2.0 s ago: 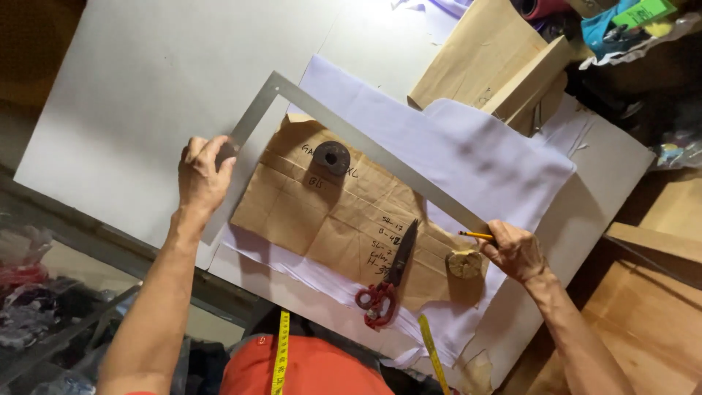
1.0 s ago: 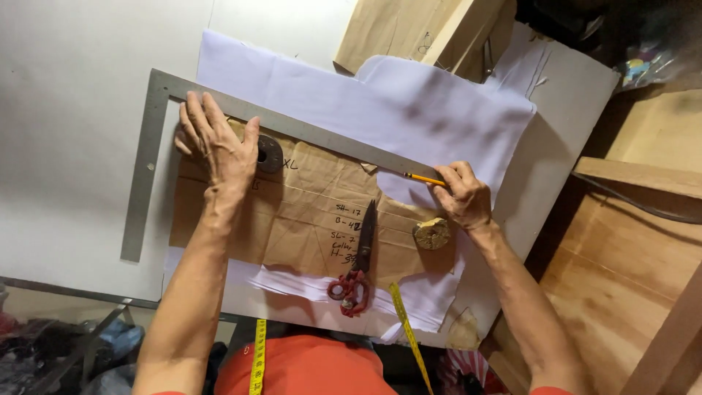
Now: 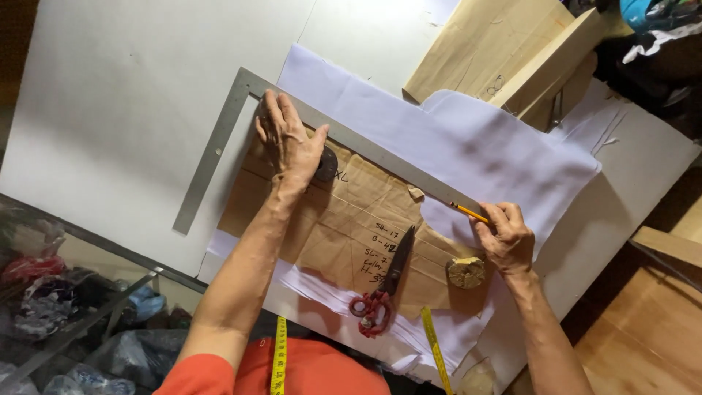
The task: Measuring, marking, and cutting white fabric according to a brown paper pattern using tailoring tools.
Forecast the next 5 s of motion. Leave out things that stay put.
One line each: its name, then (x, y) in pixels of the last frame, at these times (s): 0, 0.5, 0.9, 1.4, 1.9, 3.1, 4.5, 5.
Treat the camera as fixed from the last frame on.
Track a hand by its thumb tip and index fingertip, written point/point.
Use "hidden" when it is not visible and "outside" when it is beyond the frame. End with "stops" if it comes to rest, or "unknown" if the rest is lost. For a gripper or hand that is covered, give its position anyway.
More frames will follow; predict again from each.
yellow pencil: (483, 219) (483, 218) (483, 218) (482, 220) (480, 221) (481, 221) (312, 87) (439, 161)
right hand: (475, 222)/(481, 206) (474, 219)/(481, 205) (476, 221)/(481, 205) (474, 220)/(480, 206) (473, 223)/(479, 207) (472, 221)/(479, 208) (304, 86)/(298, 84) (428, 159)/(422, 157)

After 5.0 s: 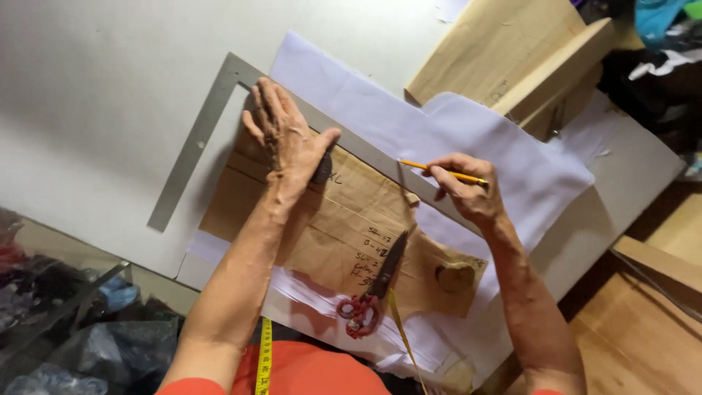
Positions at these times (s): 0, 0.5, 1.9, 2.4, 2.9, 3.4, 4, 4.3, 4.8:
metal L-shaped ruler: (325, 124) (339, 137) (544, 121) (621, 172) stops
yellow pencil: (444, 172) (487, 244) (568, 158) (519, 240) (483, 206) (481, 204) (490, 201) (491, 204) (480, 202)
left hand: (338, 135)/(277, 85) (337, 137)/(282, 90) (344, 212)/(346, 206) (404, 203)/(421, 189) (409, 205)/(432, 191) stops
right hand: (433, 169)/(426, 166) (456, 222)/(468, 211) (530, 136)/(569, 119) (557, 238)/(500, 224) (460, 191)/(459, 197) (458, 190)/(458, 196) (469, 187)/(465, 194) (469, 189)/(465, 196) (456, 189)/(454, 196)

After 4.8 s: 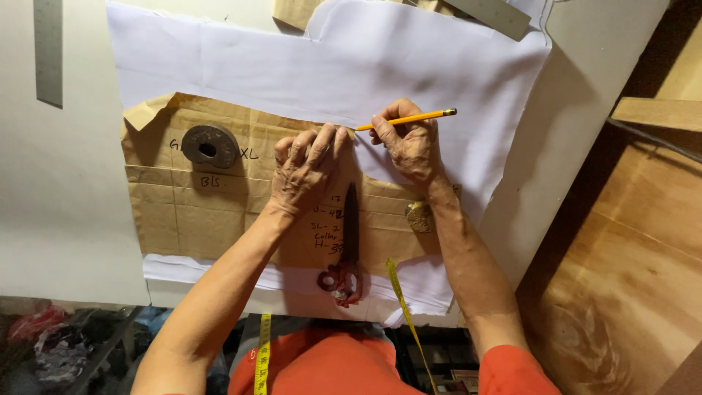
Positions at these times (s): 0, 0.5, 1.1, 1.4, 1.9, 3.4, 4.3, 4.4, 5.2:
yellow pencil: (406, 120) (401, 116) (542, 164) (519, 241) (467, 261) outside outside stops
left hand: (332, 155)/(344, 131) (334, 156)/(346, 130) (333, 160)/(347, 131) (331, 163)/(348, 137) (324, 262)/(340, 243) (286, 301)/(293, 282) (292, 280)/(297, 259) (295, 278)/(300, 256) (309, 235)/(317, 216)
right hand: (371, 116)/(374, 124) (366, 114)/(371, 123) (503, 149)/(489, 160) (518, 246)/(515, 261) (483, 284)/(479, 286) outside (447, 306)/(449, 299) (460, 304)/(463, 296) (425, 268)/(431, 259)

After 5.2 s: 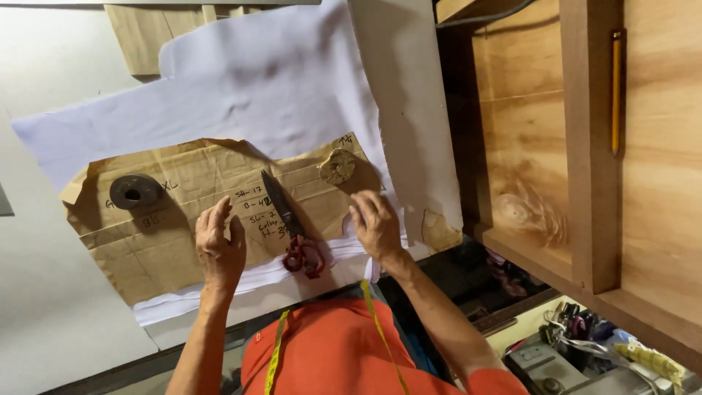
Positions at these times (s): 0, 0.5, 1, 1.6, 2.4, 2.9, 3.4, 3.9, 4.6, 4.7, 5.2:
metal L-shaped ruler: (197, 1) (197, 1) (197, 1) (167, 7) (346, 141) (356, 143) (352, 137) (353, 135) (360, 151) stops
round yellowish pattern weight: (337, 167) (337, 167) (337, 167) (337, 167) (337, 167) (339, 164) (331, 168) (311, 176) (309, 190) stops
left hand: (232, 218)/(227, 198) (237, 224)/(230, 204) (225, 218)/(219, 198) (210, 250)/(199, 230) (303, 246)/(299, 228) (341, 190)/(324, 159) (345, 187)/(327, 157) (337, 197)/(322, 163) (369, 184)/(352, 147) (373, 184)/(352, 145) (375, 188)/(355, 153)
right hand: (352, 207)/(352, 198) (362, 195)/(364, 184) (333, 101)/(337, 87) (273, 27)/(272, 17) (403, 275)/(407, 279) (410, 262)/(421, 269) (408, 260)/(421, 273) (410, 260)/(421, 273) (415, 270)/(424, 279) stops

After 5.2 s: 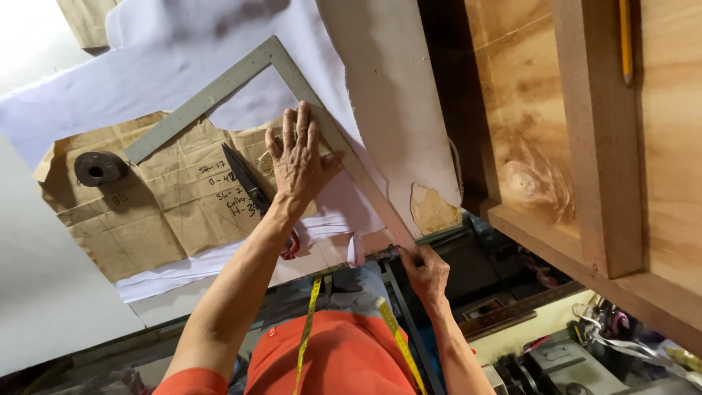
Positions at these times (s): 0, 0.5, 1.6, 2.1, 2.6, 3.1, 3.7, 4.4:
metal L-shaped ruler: (320, 113) (321, 113) (324, 115) (337, 131) (324, 123) (323, 124) (315, 114) (311, 111)
yellow pencil: (626, 35) (626, 35) (626, 35) outside outside (433, 87) (352, 112) (298, 25)
right hand: (402, 250)/(416, 258) (401, 250)/(416, 254) (405, 255)/(420, 253) (572, 45)/(608, 14) (580, 20)/outside (401, 92)/(416, 82) (337, 114)/(342, 114) (280, 31)/(286, 34)

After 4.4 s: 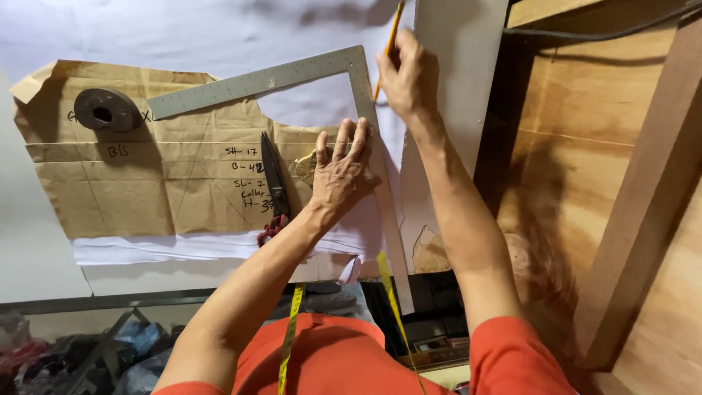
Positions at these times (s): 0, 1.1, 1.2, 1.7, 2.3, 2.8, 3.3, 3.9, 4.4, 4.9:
metal L-shaped ruler: (373, 137) (383, 161) (381, 165) (507, 135) outside outside (666, 103) (666, 103) hidden hidden
yellow pencil: (388, 49) (405, 285) (408, 287) (432, 312) (595, 275) (621, 177) (674, 277) (668, 304) (654, 305) hidden
red-handled scissors: (279, 200) (279, 200) (279, 200) (279, 200) (279, 200) (279, 200) (279, 200) (279, 200) (281, 194) (318, 271)
left hand: (374, 182)/(373, 129) (384, 195)/(373, 144) (371, 207)/(359, 161) (296, 288)/(291, 254) (299, 320)/(304, 298) (267, 299)/(272, 281) (269, 288)/(271, 272) (266, 267)/(265, 252) (292, 196)/(270, 191) (309, 259)/(309, 246)
right hand: (383, 57)/(390, 64) (400, 299)/(408, 294) (401, 303)/(408, 289) (417, 320)/(430, 326) (604, 287)/(610, 296) (621, 175)/(622, 190) (692, 291)/outside (691, 317)/(681, 308) (443, 302)/(443, 299) (340, 298)/(330, 280)

